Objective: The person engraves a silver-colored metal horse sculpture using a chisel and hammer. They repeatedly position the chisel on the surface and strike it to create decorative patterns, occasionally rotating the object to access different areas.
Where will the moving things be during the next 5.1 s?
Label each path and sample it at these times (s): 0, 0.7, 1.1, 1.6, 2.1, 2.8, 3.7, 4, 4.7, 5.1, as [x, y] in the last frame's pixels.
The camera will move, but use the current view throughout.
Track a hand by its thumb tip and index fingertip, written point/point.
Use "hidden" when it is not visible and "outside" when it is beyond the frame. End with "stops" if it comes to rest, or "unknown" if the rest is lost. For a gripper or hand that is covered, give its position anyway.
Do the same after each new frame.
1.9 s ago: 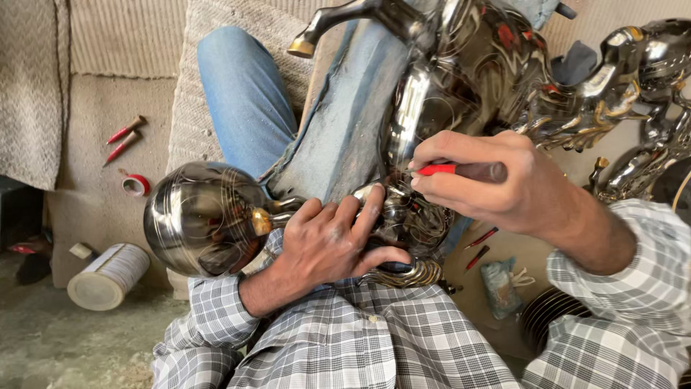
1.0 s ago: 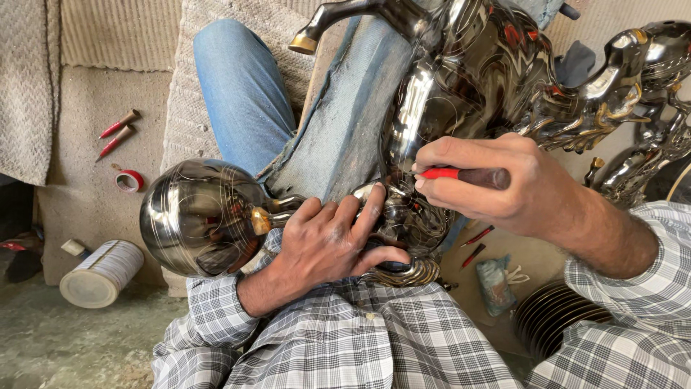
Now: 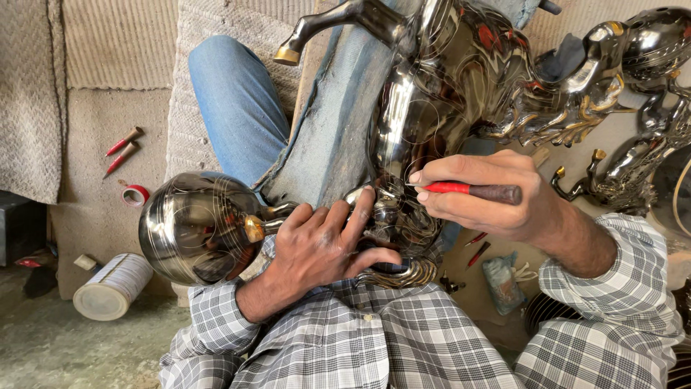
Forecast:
silver metal horse sculpture on a ball: [426, 121] [427, 142] [423, 142] [418, 140] stops
red-banded metal chisel: [466, 189] [512, 361] [434, 265] hidden hidden hidden [399, 270] [388, 276] hidden hidden
knotted rope: hidden hidden hidden hidden hidden [223, 265] [220, 236] [215, 232] [361, 195] [360, 184]
left hand: [394, 260]/[362, 189] [380, 252]/[359, 186] [377, 235]/[357, 189] [294, 245]/[311, 242] [276, 216]/[274, 197] [278, 333]/[278, 329] [93, 199]/[87, 191] [84, 184]/[83, 173] [244, 168]/[240, 132] [341, 253]/[324, 187]
right hand: [430, 208]/[435, 201] [495, 355]/[455, 351] [423, 271]/[415, 267] [417, 250]/[408, 244] [434, 232]/[437, 222] [380, 271]/[375, 266] [364, 274]/[366, 264] [355, 276]/[358, 262] [469, 274]/[469, 266] [505, 179]/[502, 187]

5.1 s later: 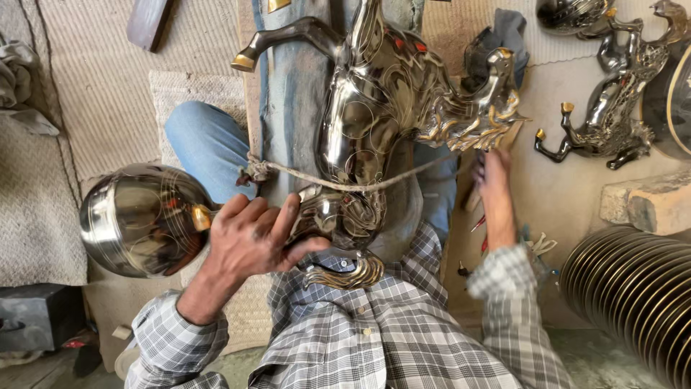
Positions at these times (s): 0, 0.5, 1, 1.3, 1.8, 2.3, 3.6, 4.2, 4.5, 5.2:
silver metal horse sculpture on a ball: [362, 128] [357, 126] [351, 125] [346, 119] stops
red-banded metal chisel: hidden hidden hidden [370, 221] [360, 109] [416, 96] [423, 132] [377, 108] [375, 105] [423, 130]
knotted rope: [348, 187] [340, 177] [359, 202] stops
dark wooden striking stick: hidden hidden hidden hidden hidden [540, 191] [486, 171] [480, 87] [465, 97] [487, 161]
left hand: [321, 247]/[289, 192] [324, 244]/[291, 193] [312, 226]/[286, 194] [381, 278]/[396, 246] [367, 115]/[367, 88] [412, 119]/[445, 68] [404, 136]/[448, 114] [378, 120]/[379, 84] [378, 120]/[374, 82] [407, 141]/[447, 110]
right hand: [485, 141]/[485, 149] [469, 118]/[468, 117] [456, 204]/[470, 184] [375, 343]/[419, 268] [443, 212]/[449, 183] [520, 221]/[524, 197] [467, 199]/[485, 183] [514, 139]/[519, 80] [532, 102]/[498, 96] [465, 197]/[496, 154]

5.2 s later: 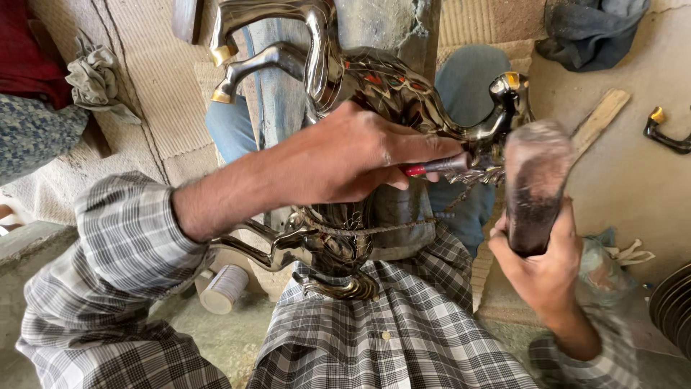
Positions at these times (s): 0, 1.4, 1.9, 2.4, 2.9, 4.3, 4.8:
red-banded metal chisel: [423, 169] [352, 166] [345, 162] [373, 161] [404, 160] [436, 203] [432, 194]
dark wooden striking stick: [536, 189] [462, 143] [442, 125] [456, 146] [594, 115] [511, 262] [528, 235]
left hand: [406, 178]/[455, 147] [353, 167]/[349, 130] [352, 164]/[331, 144] [366, 167]/[359, 149] [389, 168]/[413, 139] [419, 202]/[456, 190] [410, 198]/[458, 190]
right hand: [501, 226]/[545, 186] [539, 174]/[512, 107] [547, 160]/[486, 105] [540, 183]/[508, 116] [532, 196]/[568, 134] [461, 239]/[505, 234] [464, 241]/[512, 233]

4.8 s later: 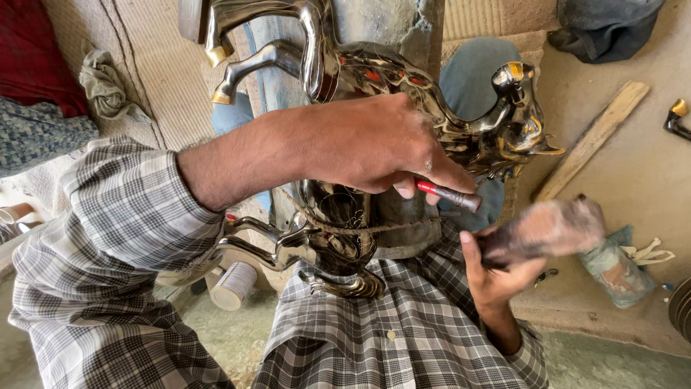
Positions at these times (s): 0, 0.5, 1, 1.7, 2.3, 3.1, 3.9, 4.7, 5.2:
red-banded metal chisel: [437, 191] [436, 192] [406, 133] [352, 141] [374, 138] [403, 133] [437, 169] [384, 134] [396, 140]
dark wooden striking stick: [540, 234] [546, 250] [529, 136] [471, 86] [447, 109] [568, 105] [527, 189] [525, 154] [481, 149]
left hand: [414, 195]/[463, 187] [419, 197]/[475, 191] [396, 145]/[426, 102] [363, 145]/[344, 120] [366, 145]/[340, 127] [394, 146]/[410, 106] [418, 174]/[468, 153] [385, 150]/[376, 107] [384, 155]/[383, 131]
right hand: [472, 240]/[522, 233] [476, 238]/[547, 236] [542, 185]/[580, 140] [584, 127]/[504, 73] [557, 129]/[523, 61] [575, 174]/[609, 88] [485, 228]/[532, 205] [531, 187]/[577, 161] [563, 186]/[563, 133]

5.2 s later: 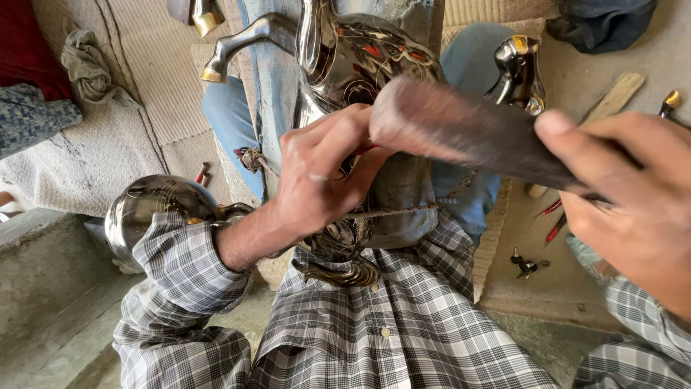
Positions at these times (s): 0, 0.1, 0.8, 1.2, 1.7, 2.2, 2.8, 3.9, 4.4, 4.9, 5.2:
red-banded metal chisel: [400, 128] [402, 129] [420, 136] [446, 150] [446, 176] [451, 179] [446, 189] [434, 162] [422, 125] [379, 99] [344, 112]
dark wooden striking stick: [486, 138] [589, 97] [530, 133] [545, 167] [525, 200] [509, 210] [563, 230] [522, 186] [608, 150] [527, 73] [479, 66]
left hand: [386, 144]/[386, 118] [390, 141]/[400, 113] [405, 148]/[440, 105] [432, 162]/[475, 130] [428, 180]/[443, 170] [435, 177]/[480, 181] [430, 190]/[487, 194] [415, 170]/[472, 148] [401, 148]/[444, 94] [369, 121]/[376, 70] [351, 123]/[333, 82]
right hand: [568, 177]/[572, 122] [568, 174]/[571, 119] [544, 179]/[592, 127] [501, 208]/[587, 156] [466, 227]/[539, 199] [465, 227]/[535, 211] [473, 228]/[543, 215] [495, 214]/[568, 192] [524, 180]/[638, 120] [546, 144]/[569, 47] [565, 118]/[516, 36]

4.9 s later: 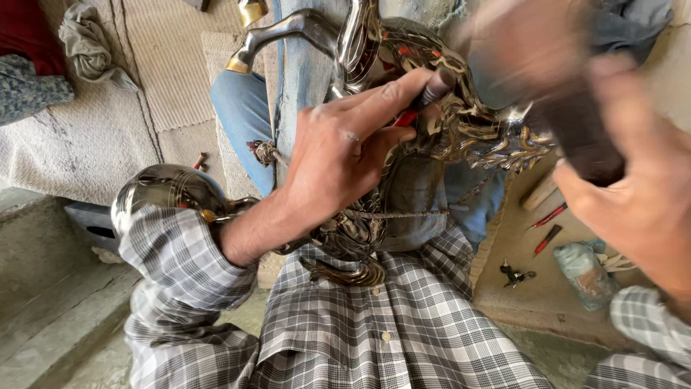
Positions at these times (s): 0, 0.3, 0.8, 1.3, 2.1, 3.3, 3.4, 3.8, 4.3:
red-banded metal chisel: [419, 105] [383, 115] [367, 132] [367, 145] [421, 84] [478, 144] [480, 144] [481, 152] [479, 156]
dark wooden striking stick: [556, 92] [511, 81] [475, 66] [469, 116] [590, 224] [588, 224] [587, 227] [585, 219] [586, 246]
left hand: [403, 126]/[424, 76] [385, 126]/[381, 84] [380, 140]/[360, 120] [371, 141]/[344, 127] [420, 111]/[435, 50] [454, 158]/[524, 127] [455, 160]/[526, 129] [458, 169]/[534, 141] [455, 166]/[526, 145]
right hand: [565, 159]/[602, 71] [586, 136]/[554, 56] [588, 115]/[513, 59] [582, 137]/[507, 79] [482, 213]/[517, 200] [488, 232]/[529, 213] [485, 231]/[522, 219] [485, 232]/[547, 211] [495, 238]/[584, 237]

